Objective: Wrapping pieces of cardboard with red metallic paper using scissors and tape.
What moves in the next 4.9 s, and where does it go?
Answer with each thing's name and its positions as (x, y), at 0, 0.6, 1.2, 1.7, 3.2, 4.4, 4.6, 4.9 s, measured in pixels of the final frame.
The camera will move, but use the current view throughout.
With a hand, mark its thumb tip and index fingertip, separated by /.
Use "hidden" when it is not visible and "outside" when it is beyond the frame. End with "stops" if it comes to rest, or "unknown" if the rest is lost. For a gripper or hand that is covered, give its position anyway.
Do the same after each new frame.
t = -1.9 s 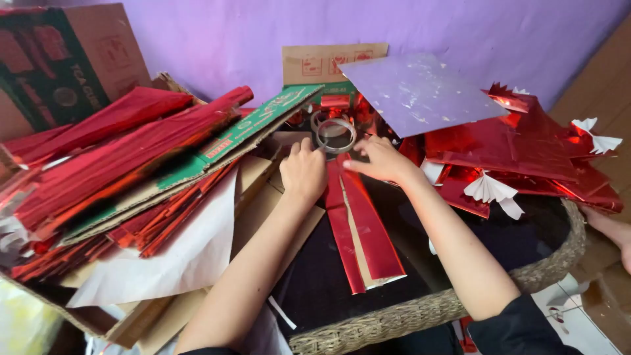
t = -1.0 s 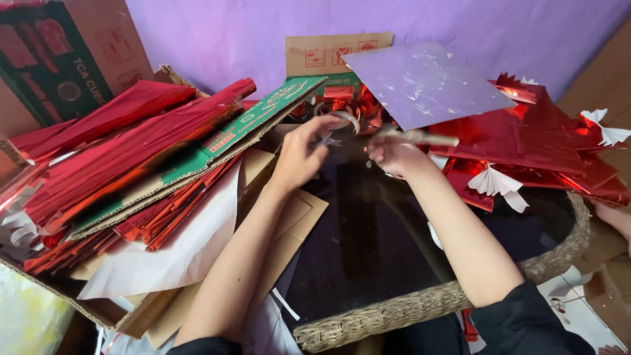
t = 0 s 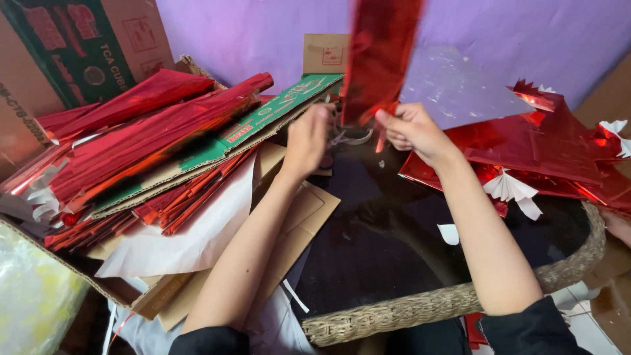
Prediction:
cardboard strip wrapped in red foil: (380, 54) (454, 48) (386, 207) (383, 166) (406, 178) (409, 174) stops
black-handled scissors: hidden hidden (333, 135) (319, 119) (325, 175) stops
left hand: (322, 109)/(334, 109) (327, 159)/(326, 148) (351, 142)/(342, 142) (317, 116)/(327, 112) (331, 201)/(331, 193) (334, 200)/(335, 184) stops
right hand: (376, 111)/(381, 127) (378, 108)/(376, 99) (372, 137)/(370, 99) (379, 118)/(366, 101) (363, 152)/(371, 141) (366, 146)/(375, 136) stops

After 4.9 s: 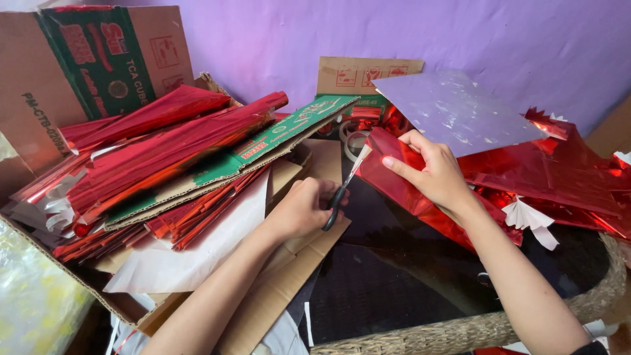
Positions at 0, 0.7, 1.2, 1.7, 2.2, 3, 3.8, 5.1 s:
cardboard strip wrapped in red foil: (426, 195) (436, 200) (435, 201) (434, 203) (432, 203) stops
black-handled scissors: (341, 192) (348, 198) (349, 199) (350, 199) stops
left hand: (344, 216)/(346, 203) (345, 226)/(352, 218) (350, 226)/(351, 211) (355, 224)/(356, 215) (362, 227)/(357, 222) (359, 226)/(353, 218) (367, 223)/(358, 209) (365, 223)/(351, 219)
right hand: (383, 165)/(391, 155) (379, 169)/(409, 164) (374, 171)/(409, 167) (370, 176)/(403, 167) (380, 163)/(396, 167) (378, 168)/(393, 172) (378, 166)/(374, 154) (369, 183)/(368, 171)

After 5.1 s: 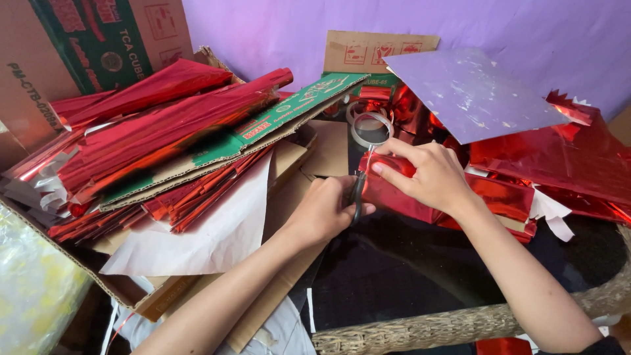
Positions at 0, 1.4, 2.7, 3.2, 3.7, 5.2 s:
cardboard strip wrapped in red foil: (444, 195) (427, 193) (392, 131) (421, 143) (460, 138) (464, 143)
black-handled scissors: (361, 187) (333, 150) (324, 156) (321, 150) (355, 182) (362, 173)
left hand: (373, 210)/(357, 206) (356, 167)/(347, 149) (351, 161)/(340, 160) (349, 158)/(341, 152) (372, 196)/(370, 176) (370, 203)/(369, 190)
right hand: (378, 168)/(377, 155) (387, 153)/(385, 136) (375, 158)/(375, 149) (389, 155)/(366, 160) (404, 145)/(394, 143) (394, 156)/(389, 151)

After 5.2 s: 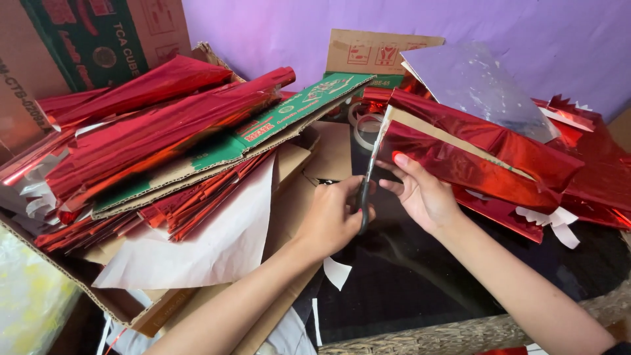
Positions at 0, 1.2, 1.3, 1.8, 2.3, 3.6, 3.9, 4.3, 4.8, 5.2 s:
left hand: (376, 211)/(374, 197) (380, 210)/(382, 197) (381, 211)/(382, 198) (380, 212)/(381, 194) (382, 209)/(382, 188) (393, 217)/(386, 183) (387, 207)/(382, 177) (389, 202)/(383, 179) (386, 200)/(375, 165) (387, 199)/(380, 174)
right hand: (399, 161)/(395, 157) (401, 162)/(391, 161) (401, 162)/(391, 161) (397, 165)/(384, 161) (392, 169)/(386, 170) (399, 168)/(386, 168) (391, 171)/(381, 171) (390, 171)/(382, 173) (384, 176)/(378, 178) (386, 178)/(381, 180)

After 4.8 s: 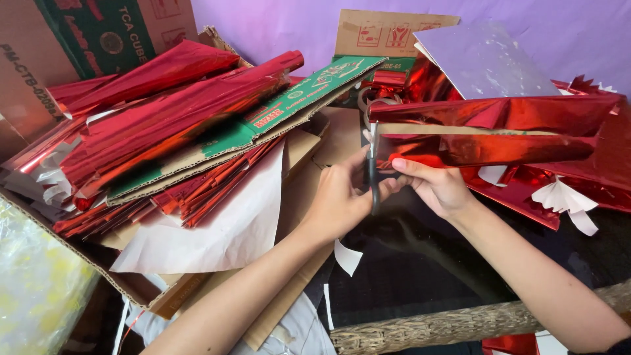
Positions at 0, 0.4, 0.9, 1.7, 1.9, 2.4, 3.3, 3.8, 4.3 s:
cardboard strip wrapped in red foil: (485, 133) (485, 133) (480, 132) (485, 128) (488, 130) (484, 133) (485, 136) (483, 130) (502, 105)
black-handled scissors: (373, 166) (372, 161) (364, 155) (374, 171) (379, 164) (375, 164) (367, 156) (360, 146) (345, 189)
left hand: (399, 186)/(387, 150) (399, 184)/(391, 159) (390, 176)/(378, 165) (393, 194)/(387, 161) (395, 195)/(392, 164) (399, 187)/(387, 159) (393, 177)/(388, 165) (389, 170)/(376, 153) (344, 212)/(340, 171)
right hand: (396, 162)/(390, 163) (397, 164)/(392, 166) (394, 168)/(390, 166) (411, 156)/(406, 153) (404, 155)/(400, 157) (394, 157)/(388, 160) (393, 168)/(390, 168) (390, 170)/(386, 163) (408, 150)/(412, 142)

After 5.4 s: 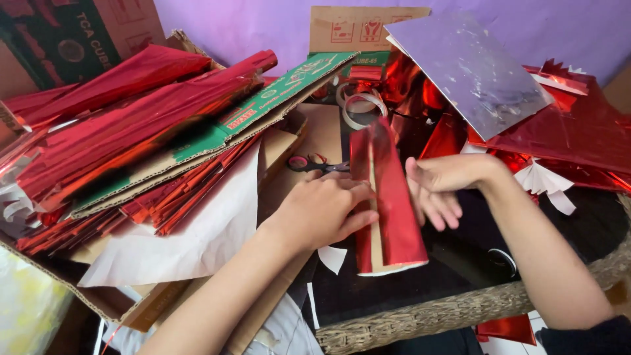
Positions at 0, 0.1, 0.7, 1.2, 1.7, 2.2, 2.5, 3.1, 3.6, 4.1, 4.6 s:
red metallic paper sheet: hidden hidden hidden hidden hidden (310, 129) (408, 176) (368, 213) (367, 207) (366, 193) (370, 185)
green printed flattened cardboard: (229, 126) (229, 126) (231, 126) (230, 109) (236, 103) (237, 128) stops
left hand: (370, 216)/(368, 199) (371, 231)/(369, 202) (292, 133)/(286, 119) (246, 138)/(244, 136) (233, 122)/(238, 116) (297, 30)/(317, 3) (391, 139)/(380, 105) (340, 197)/(330, 166) (334, 192)/(324, 163) (335, 174)/(333, 149) (416, 251)/(398, 191)
right hand: (395, 166)/(420, 223) (399, 157)/(434, 202) (369, 175)/(367, 165) (371, 172)/(370, 162) (373, 172)/(368, 155) (395, 130)/(381, 134) (452, 79)/(394, 102) (387, 160)/(381, 142) (385, 158)/(382, 142) (395, 198)/(381, 144) (392, 194)/(381, 141)

